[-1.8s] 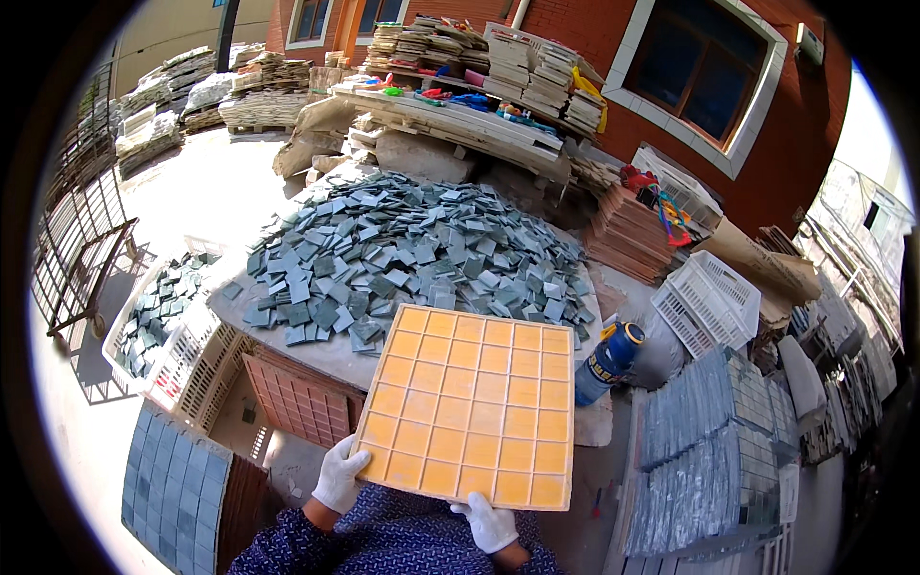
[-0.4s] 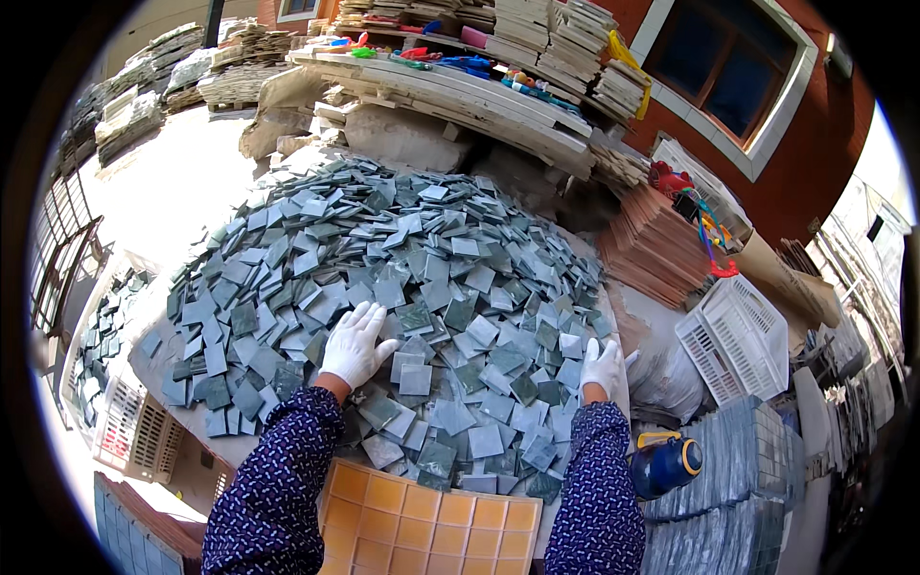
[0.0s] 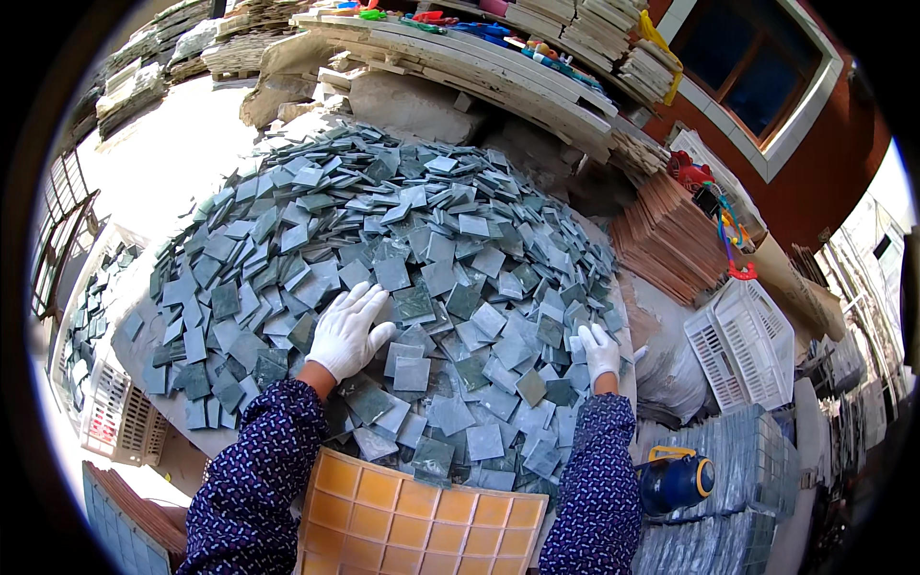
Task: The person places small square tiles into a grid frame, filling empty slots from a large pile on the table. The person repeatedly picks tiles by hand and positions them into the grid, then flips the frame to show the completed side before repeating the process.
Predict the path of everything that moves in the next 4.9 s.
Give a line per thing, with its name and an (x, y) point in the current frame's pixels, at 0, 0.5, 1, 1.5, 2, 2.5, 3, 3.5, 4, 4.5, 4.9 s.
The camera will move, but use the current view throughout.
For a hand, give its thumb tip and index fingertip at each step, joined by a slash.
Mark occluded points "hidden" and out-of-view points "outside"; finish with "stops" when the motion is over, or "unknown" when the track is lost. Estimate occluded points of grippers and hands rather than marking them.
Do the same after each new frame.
bunch of gray-green tiles: (467, 381) (455, 364) (463, 385) (458, 401) (460, 446) (438, 562) (420, 556) stops
bunch of gray-green tiles: hidden hidden hidden hidden hidden hidden (405, 385) (404, 369) (396, 383) (410, 531) (427, 542)
left hand: (390, 326)/(382, 292) (388, 320)/(380, 291) (429, 353)/(428, 335) (404, 359)/(395, 321) (455, 403)/(455, 370) outside/(428, 536) (312, 394)/(271, 344) (396, 388)/(382, 346) (382, 380)/(367, 341) (415, 553)/(419, 512) outside/(339, 567)
right hand: (577, 326)/(587, 321) (559, 326)/(575, 321) (499, 360)/(504, 348) (527, 371)/(552, 353) (482, 407)/(489, 376) (428, 570)/(449, 533) (518, 359)/(552, 333) (414, 359)/(427, 321) (403, 384)/(428, 326) (407, 557)/(415, 499) outside

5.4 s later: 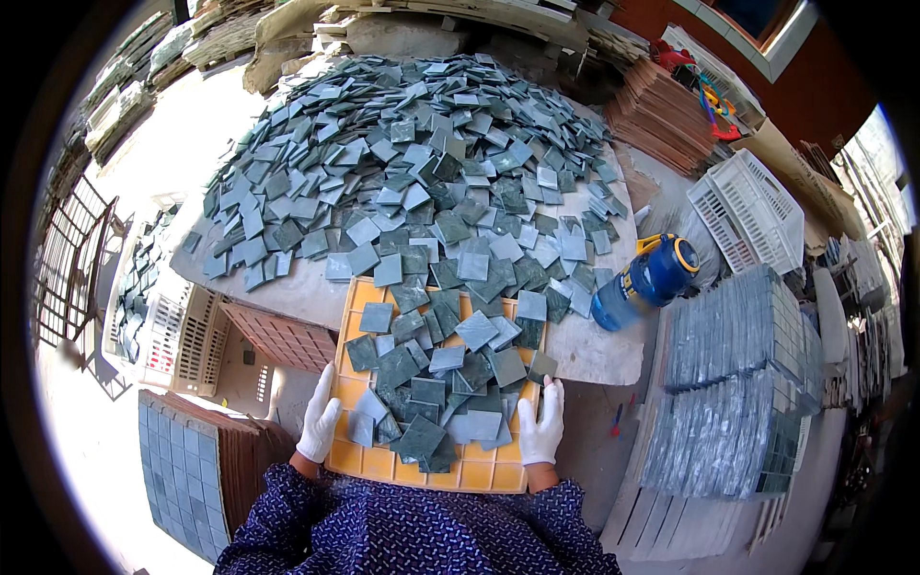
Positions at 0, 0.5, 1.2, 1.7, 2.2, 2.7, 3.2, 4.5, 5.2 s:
bunch of gray-green tiles: (431, 400) (440, 381) (430, 360) stops
dark square tile: hidden hidden (451, 460) (493, 453) (496, 442) (525, 460) (511, 473) hidden hidden
mottled dark square tile: hidden (418, 443) (425, 447) (406, 417) (368, 445) (368, 445) (368, 445) hidden hidden
dark square tile: hidden hidden hidden hidden hidden (416, 292) (329, 449) hidden (336, 463)
left hand: (337, 399)/(328, 365) (438, 428)/(444, 366) (414, 466)/(408, 430) (396, 425)/(402, 396) (388, 417)/(380, 381) (412, 304)/(404, 282) (321, 462)/(323, 430) (369, 457)/(360, 421) (361, 421)/(377, 398)
right hand: (520, 402)/(547, 378) (465, 336)/(486, 303) (451, 472)/(459, 438) (491, 469)/(510, 443) (493, 459)/(508, 427) (524, 475)/(537, 448) (516, 488)/(521, 461) (434, 390)/(441, 348) (444, 452)/(453, 412)

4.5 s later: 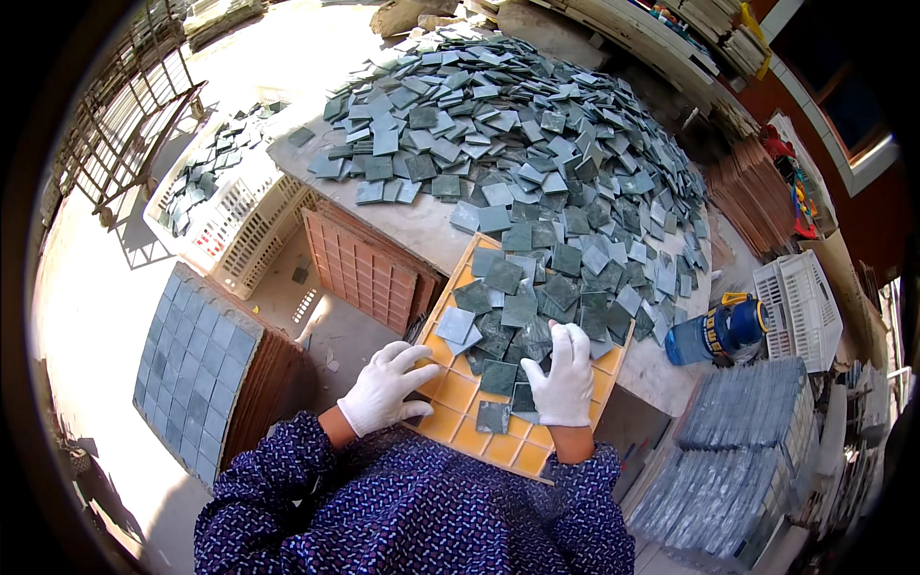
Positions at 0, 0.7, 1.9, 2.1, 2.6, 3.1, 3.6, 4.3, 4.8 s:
gray-green square tile: hidden (464, 352) (434, 424) (435, 423) (441, 419) (441, 420) hidden hidden hidden
dark green square tile: hidden (513, 407) (497, 411) (492, 409) (489, 419) (525, 462) (529, 456) stops
dark green square tile: hidden hidden (503, 368) (503, 368) (503, 368) (503, 368) (507, 367) (466, 438) (472, 436)
dark green square tile: hidden hidden (532, 393) (532, 393) (532, 393) (532, 393) (532, 393) (504, 448) (496, 445)
left hand: (427, 408)/(437, 369) (454, 367)/(471, 351) (424, 444)/(436, 407) (421, 438)/(438, 405) (425, 433)/(441, 403) (422, 435)/(435, 408) (484, 396)/(506, 363) (450, 450)/(470, 422) (458, 451)/(473, 425)
right hand: (524, 363)/(551, 324) (506, 426)/(532, 389) (524, 451)/(540, 433) (505, 430)/(499, 402) (500, 429)/(492, 401) (518, 479)/(535, 451) (522, 466)/(545, 425) (502, 465)/(516, 437) (494, 444)/(510, 421)

